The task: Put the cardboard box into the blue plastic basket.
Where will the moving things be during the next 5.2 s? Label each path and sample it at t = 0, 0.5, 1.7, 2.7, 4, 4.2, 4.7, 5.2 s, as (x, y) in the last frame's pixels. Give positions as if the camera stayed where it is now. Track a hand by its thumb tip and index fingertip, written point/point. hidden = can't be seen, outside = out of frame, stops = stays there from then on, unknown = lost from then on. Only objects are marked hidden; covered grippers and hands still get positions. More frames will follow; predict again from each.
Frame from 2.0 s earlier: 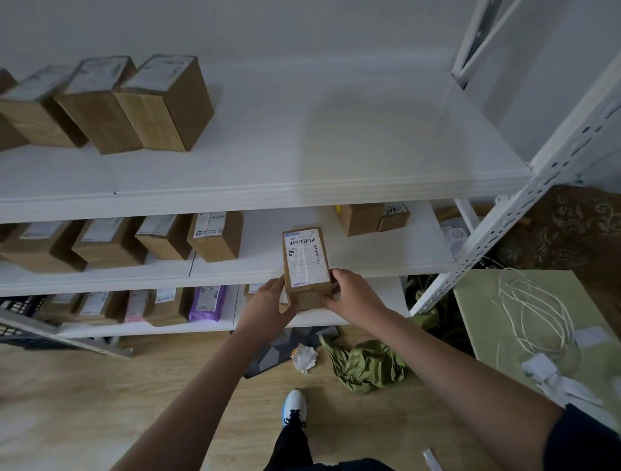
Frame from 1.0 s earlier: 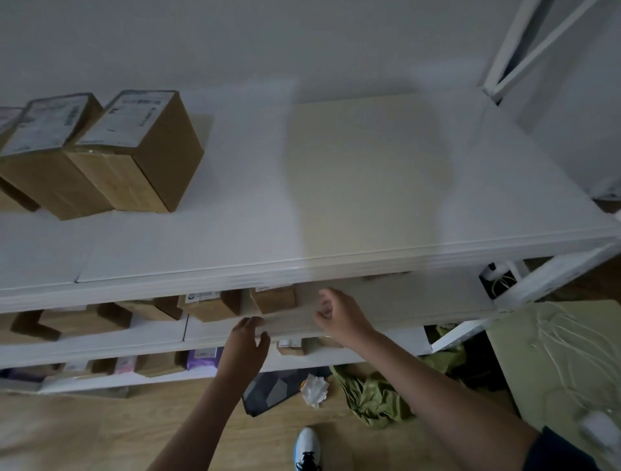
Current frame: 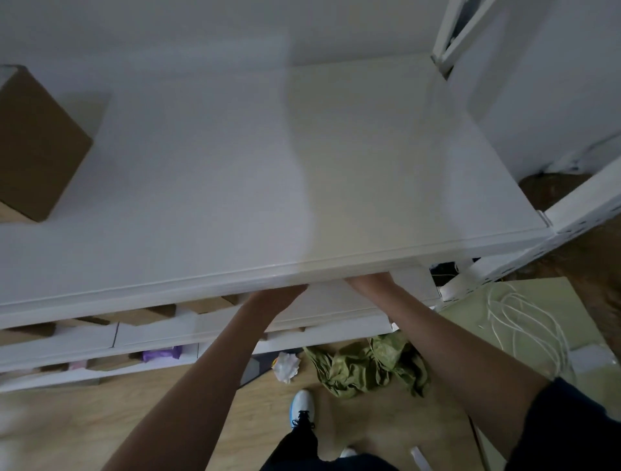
small cardboard box with handwritten label: hidden hidden (355, 350) (309, 302) (292, 308) (295, 308) (302, 306) (240, 413)
left hand: (285, 285)/(281, 259) (298, 271)/(284, 261) (349, 377)/(333, 343) (290, 334)/(273, 300) (277, 339)/(260, 309) (287, 333)/(279, 318) (292, 336)/(279, 292) (256, 442)/(232, 398)
right hand: (342, 264)/(344, 260) (335, 275)/(340, 262) (357, 374)/(363, 350) (332, 333)/(336, 315) (321, 327)/(320, 314) (318, 330)/(319, 312) (307, 334)/(310, 301) (267, 439)/(267, 387)

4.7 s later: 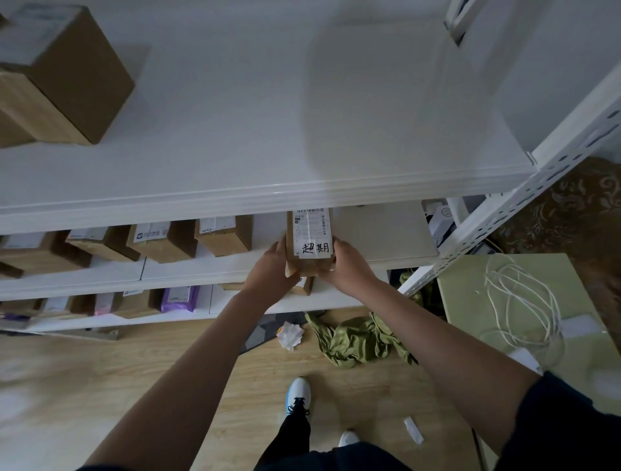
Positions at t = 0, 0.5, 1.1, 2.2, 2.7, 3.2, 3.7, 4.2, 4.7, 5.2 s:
small cardboard box with handwritten label: (310, 241) (259, 297) outside outside outside outside outside outside outside outside
left hand: (299, 273)/(290, 235) (264, 353)/(245, 315) outside outside outside outside outside outside outside outside
right hand: (313, 272)/(317, 246) (273, 348)/(275, 310) outside outside outside outside outside outside outside outside

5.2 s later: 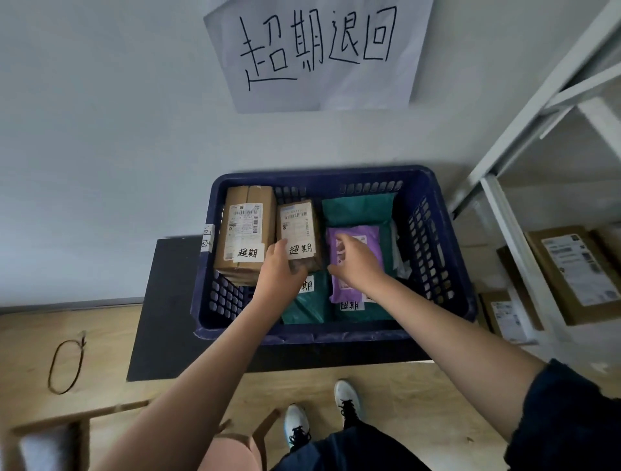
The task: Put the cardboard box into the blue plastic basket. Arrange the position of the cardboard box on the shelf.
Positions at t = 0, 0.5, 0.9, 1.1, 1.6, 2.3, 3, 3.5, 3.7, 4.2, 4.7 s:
left hand: (304, 266)/(286, 239) (315, 300)/(306, 271) (428, 421)/(407, 371) outside/(513, 433) outside outside outside outside unknown
right hand: (328, 268)/(337, 237) (364, 304)/(374, 272) (504, 429)/(508, 377) outside/(599, 453) outside outside outside outside unknown

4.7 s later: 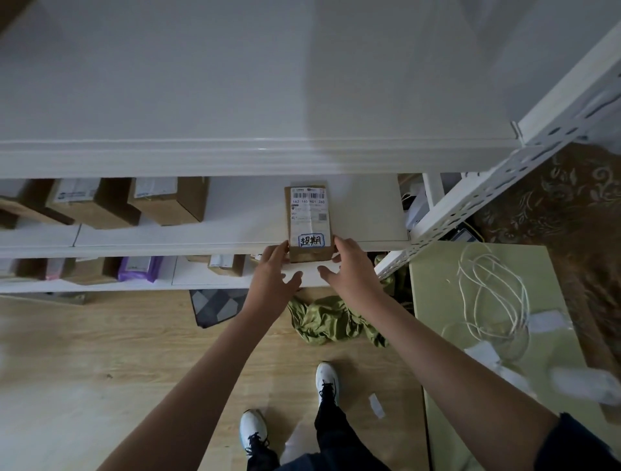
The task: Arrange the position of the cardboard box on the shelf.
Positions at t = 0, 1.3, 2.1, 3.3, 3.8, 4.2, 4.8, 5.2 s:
small cardboard box with blue-bordered sticker: (309, 222) outside outside outside outside outside outside outside
left hand: (299, 274)/(291, 240) outside outside outside outside outside outside outside
right hand: (319, 267)/(325, 241) outside outside outside outside outside outside outside

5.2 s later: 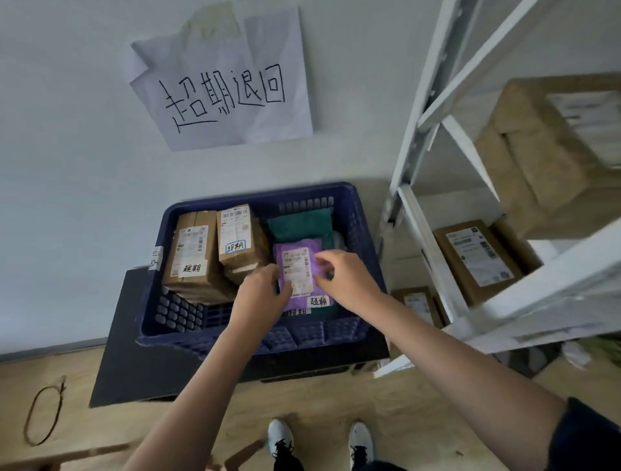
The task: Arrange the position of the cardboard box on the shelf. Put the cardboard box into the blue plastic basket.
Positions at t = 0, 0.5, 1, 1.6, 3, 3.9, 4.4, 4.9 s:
wide cardboard box with yellow-cornered label: (429, 331) (429, 331) (429, 331) (429, 331) (429, 331) (438, 339) (437, 343) (445, 341)
left hand: (289, 280)/(282, 269) (393, 347)/(390, 324) (506, 398)/(502, 375) (475, 381)/(462, 369) (437, 360)/(419, 356) (445, 370)/(422, 357) (431, 367)/(422, 359) (434, 376)/(430, 366)
right hand: (315, 276)/(314, 255) (445, 357)/(444, 335) (594, 389)/(585, 372) (519, 362)/(510, 348) (442, 352)/(443, 345) (452, 356)/(453, 354) (449, 359)/(450, 346) (459, 366)/(462, 346)

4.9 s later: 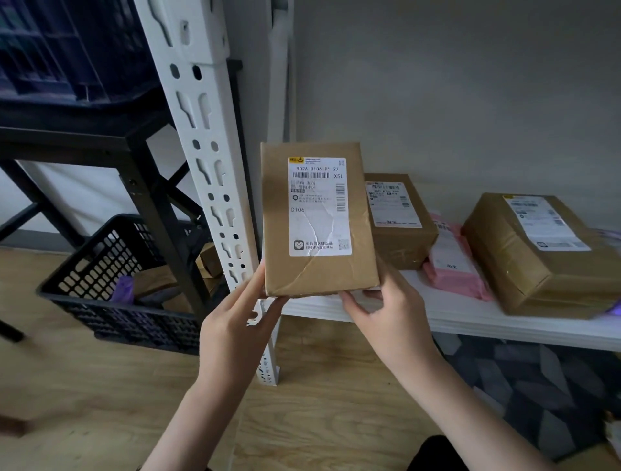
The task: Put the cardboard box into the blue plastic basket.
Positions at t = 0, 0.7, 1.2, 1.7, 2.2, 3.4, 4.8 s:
wide cardboard box with yellow-cornered label: (317, 218) (312, 235) (308, 238) stops
cardboard box with red-printed label: (398, 218) (398, 218) (398, 218) (398, 218) (398, 218) (429, 268) (412, 262)
left hand: (281, 304)/(266, 262) (276, 283)/(261, 252) (287, 309)/(274, 278) (374, 324)/(375, 300) (369, 295)/(372, 290) (400, 328)/(374, 273) (373, 314)/(358, 269)
right hand: (341, 291)/(360, 250) (331, 283)/(341, 265) (333, 283)/(343, 260) (417, 296)/(424, 266) (433, 298)/(439, 282) (442, 313)/(454, 278) (422, 307)/(433, 270)

